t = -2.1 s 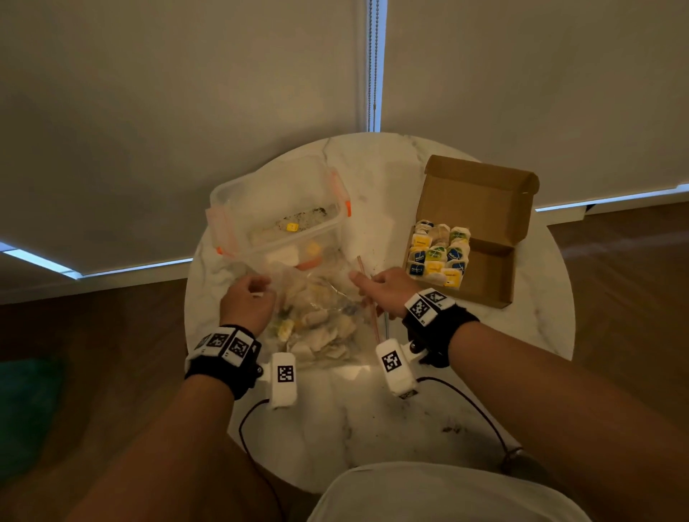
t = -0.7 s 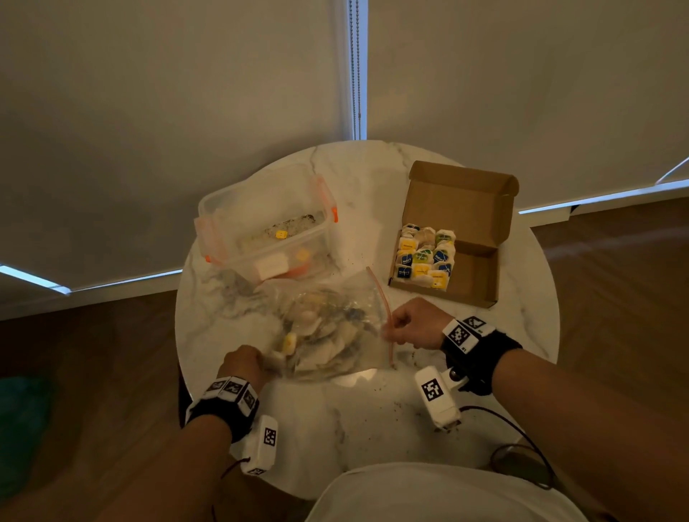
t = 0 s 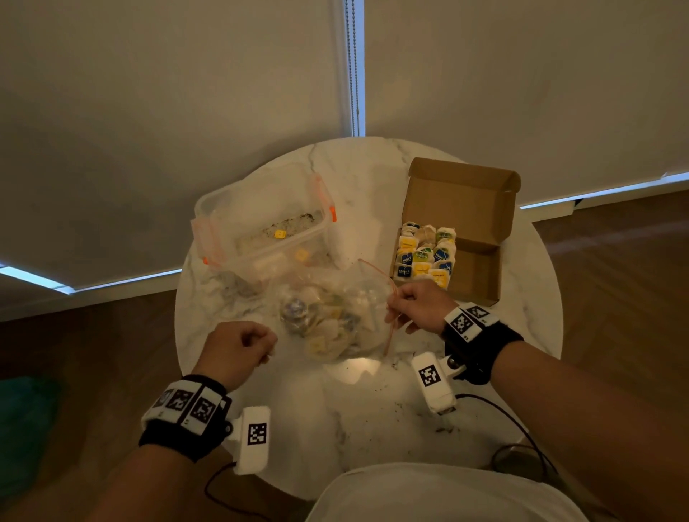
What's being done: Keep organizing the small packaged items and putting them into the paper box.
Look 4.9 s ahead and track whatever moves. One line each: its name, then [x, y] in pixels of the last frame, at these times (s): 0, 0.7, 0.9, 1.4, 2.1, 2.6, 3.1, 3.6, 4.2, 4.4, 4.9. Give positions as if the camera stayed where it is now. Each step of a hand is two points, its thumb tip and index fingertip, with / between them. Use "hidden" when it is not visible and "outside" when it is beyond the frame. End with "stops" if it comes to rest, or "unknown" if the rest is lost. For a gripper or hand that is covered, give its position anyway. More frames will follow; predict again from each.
clear zip bag of tea bags: [332, 316] [326, 327] [339, 347] [330, 330] [321, 331] [320, 331] [324, 331] [322, 332] [331, 352] [284, 333] [284, 333]
bunch of tea bags: hidden hidden hidden hidden hidden [339, 322] [346, 320] [350, 303] [388, 260] [392, 253] [407, 255]
left hand: [267, 335]/[270, 345] [285, 314]/[290, 309] [362, 297]/[370, 297] [323, 321]/[323, 317] [318, 323]/[318, 310] [313, 325]/[315, 306] [319, 329]/[315, 305] [322, 329]/[318, 306] [367, 339]/[351, 283] [394, 336]/[373, 274] [384, 307]/[404, 285]
right hand: [389, 297]/[388, 308] [370, 308]/[373, 320] [352, 323]/[351, 328] [351, 345]/[332, 307] [344, 334]/[338, 324] [353, 321]/[347, 317] [350, 313]/[356, 308] [358, 293]/[351, 288] [394, 252]/[391, 243] [405, 242]/[403, 233] [417, 242]/[410, 229]

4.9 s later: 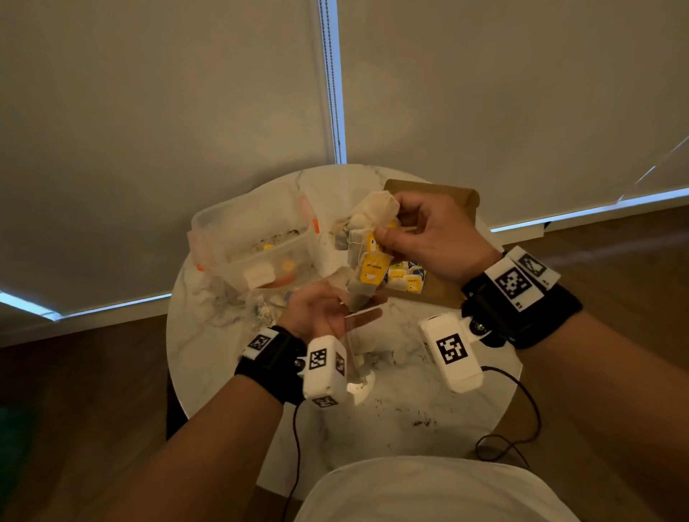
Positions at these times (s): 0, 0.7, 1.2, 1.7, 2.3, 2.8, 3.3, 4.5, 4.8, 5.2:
bunch of tea bags: [370, 241] [340, 290] [337, 290] [336, 290] [339, 298] [340, 297] [328, 289] [318, 267] [328, 268] [333, 244]
tea bag with yellow tag: hidden hidden hidden [354, 266] [351, 249] [352, 243] [367, 219] [360, 242] [362, 239] [425, 212]
left hand: [355, 289]/[374, 275] [338, 266]/[353, 262] [331, 259]/[352, 261] [327, 261]/[347, 264] [328, 264]/[346, 270] [341, 270]/[350, 268] [321, 271]/[337, 276] [339, 253]/[341, 253] [351, 259]/[353, 260] [357, 237]/[360, 237]
right hand: [377, 230]/[372, 220] [344, 276]/[336, 277] [340, 289]/[343, 281] [360, 263]/[361, 254] [358, 238]/[356, 239] [360, 228]/[355, 228] [378, 204]/[371, 203] [361, 227]/[359, 229] [362, 225]/[361, 229] [429, 204]/[428, 204]

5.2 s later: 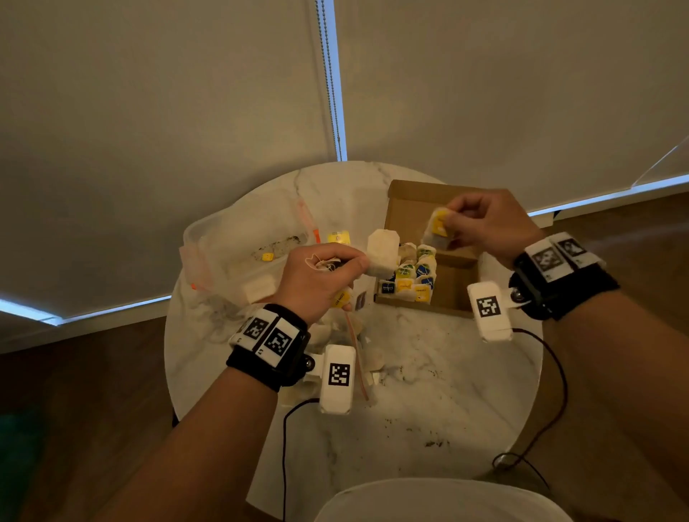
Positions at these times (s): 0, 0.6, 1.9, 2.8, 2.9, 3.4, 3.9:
bunch of tea bags: [336, 269] [345, 253] [345, 259] [331, 243] [329, 242] [327, 242] [333, 254]
tea bag with yellow tag: [437, 228] [441, 264] hidden [447, 262] [447, 262] [447, 262] hidden
tea bag with blue tag: [382, 253] [389, 241] [387, 246] [379, 237] [376, 235] [375, 232] [379, 251]
left hand: [362, 261]/[366, 261] [369, 247]/[374, 250] [367, 253]/[372, 254] [363, 234]/[366, 235] [363, 233]/[362, 234] [360, 231]/[360, 232] [366, 248]/[366, 249]
right hand: [441, 218]/[441, 218] [446, 258]/[444, 259] [400, 216]/[392, 227] [370, 292]/[358, 285] [370, 295]/[361, 294] [378, 308]/[369, 301] [382, 245]/[375, 248]

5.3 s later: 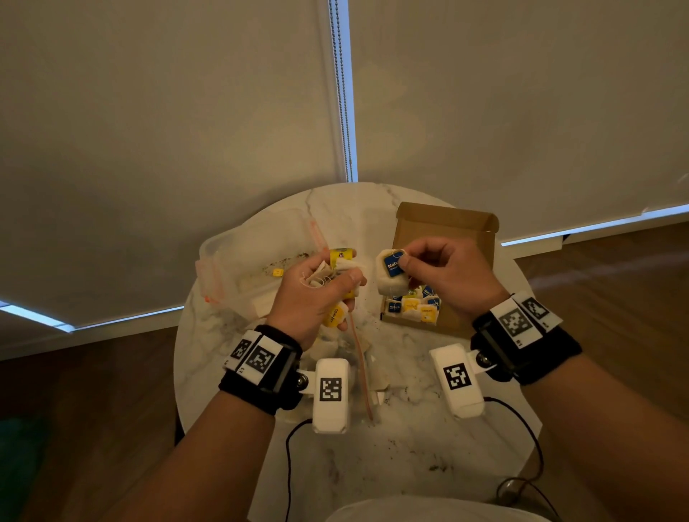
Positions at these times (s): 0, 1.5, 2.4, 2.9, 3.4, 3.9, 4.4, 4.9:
bunch of tea bags: [336, 282] [348, 272] [353, 276] [362, 277] [364, 279] [361, 278] [358, 298] [353, 300]
tea bag with blue tag: [392, 271] [381, 301] [439, 275] [448, 290] [450, 292] hidden hidden hidden
tea bag with yellow TEA tag: hidden hidden hidden hidden hidden [364, 287] [364, 303] [364, 304]
left hand: [355, 272]/[352, 251] [352, 261]/[359, 272] [364, 266]/[367, 277] [371, 269]/[373, 280] [371, 270]/[370, 282] [364, 262]/[372, 271] [359, 283]/[376, 284] [354, 287]/[371, 284]
right hand: [399, 261]/[398, 261] [390, 290]/[387, 288] [438, 262]/[437, 262] [452, 287]/[448, 287] [450, 288]/[469, 282] [442, 270]/[449, 262] [366, 302]/[359, 287] [365, 303]/[375, 301]

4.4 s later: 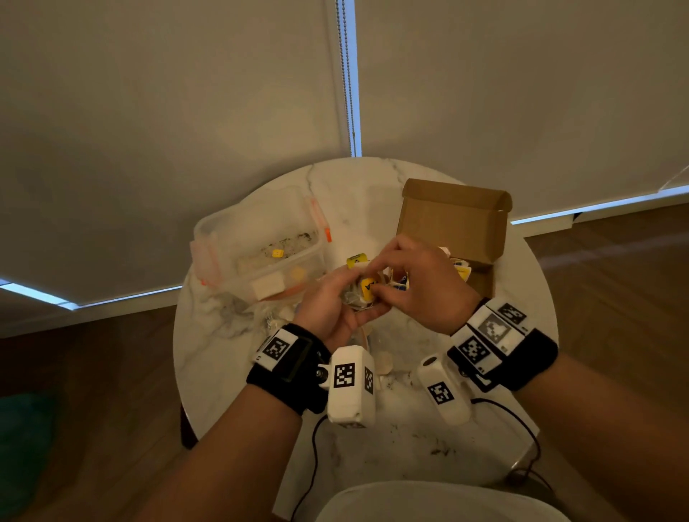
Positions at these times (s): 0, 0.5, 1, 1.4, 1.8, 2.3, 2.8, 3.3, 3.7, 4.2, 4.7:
bunch of tea bags: [361, 284] [356, 287] [346, 288] [350, 290] [349, 300] [356, 296] [356, 314] [348, 279] [338, 295] [343, 287] hidden
tea bag with yellow TEA tag: [367, 290] [368, 291] [405, 265] [374, 323] [362, 314] [371, 314] [386, 297] [382, 305] [398, 301] [401, 299] [391, 299]
left hand: [362, 268]/[380, 269] [356, 273]/[375, 269] [335, 268]/[360, 269] [326, 253]/[377, 273] [335, 259]/[383, 279] [360, 277]/[368, 275] [365, 281]/[382, 289] [336, 267]/[358, 271] [334, 270]/[341, 272] [353, 281]/[357, 273] [375, 285]/[380, 288]
right hand: [370, 288]/[363, 273] [368, 290]/[379, 288] [412, 273]/[417, 268] [386, 318]/[360, 295] [367, 299]/[348, 291] [385, 309]/[375, 305] [395, 292]/[393, 271] [396, 301]/[397, 292] [408, 298]/[409, 289] [412, 293]/[407, 282] [401, 295]/[400, 284]

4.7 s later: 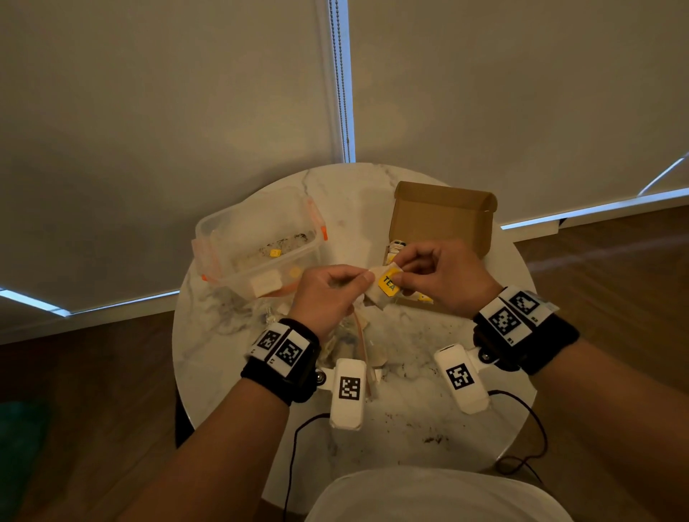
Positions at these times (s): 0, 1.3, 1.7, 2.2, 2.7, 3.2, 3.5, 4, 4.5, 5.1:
tea bag with yellow TEA tag: [384, 285] [380, 277] [387, 274] [390, 268] [450, 261] [447, 278] [447, 274] hidden hidden hidden
tea bag with yellow-green tag: hidden hidden hidden hidden hidden hidden hidden [353, 268] [360, 268] [370, 261]
left hand: [369, 273]/[374, 275] [370, 275]/[370, 279] [374, 269]/[373, 267] [365, 259]/[364, 257] [368, 253]/[377, 254] [366, 256]/[374, 257] [361, 249]/[368, 238] [343, 237]/[361, 248] [353, 252]/[371, 251] [365, 246]/[368, 243]
right hand: [393, 281]/[392, 271] [382, 271]/[379, 259] [392, 277]/[387, 265] [393, 271]/[395, 255] [454, 258]/[458, 253] [448, 284]/[455, 282] [446, 283]/[453, 282] [375, 250]/[373, 248] [374, 254]/[371, 253] [378, 248]/[379, 248]

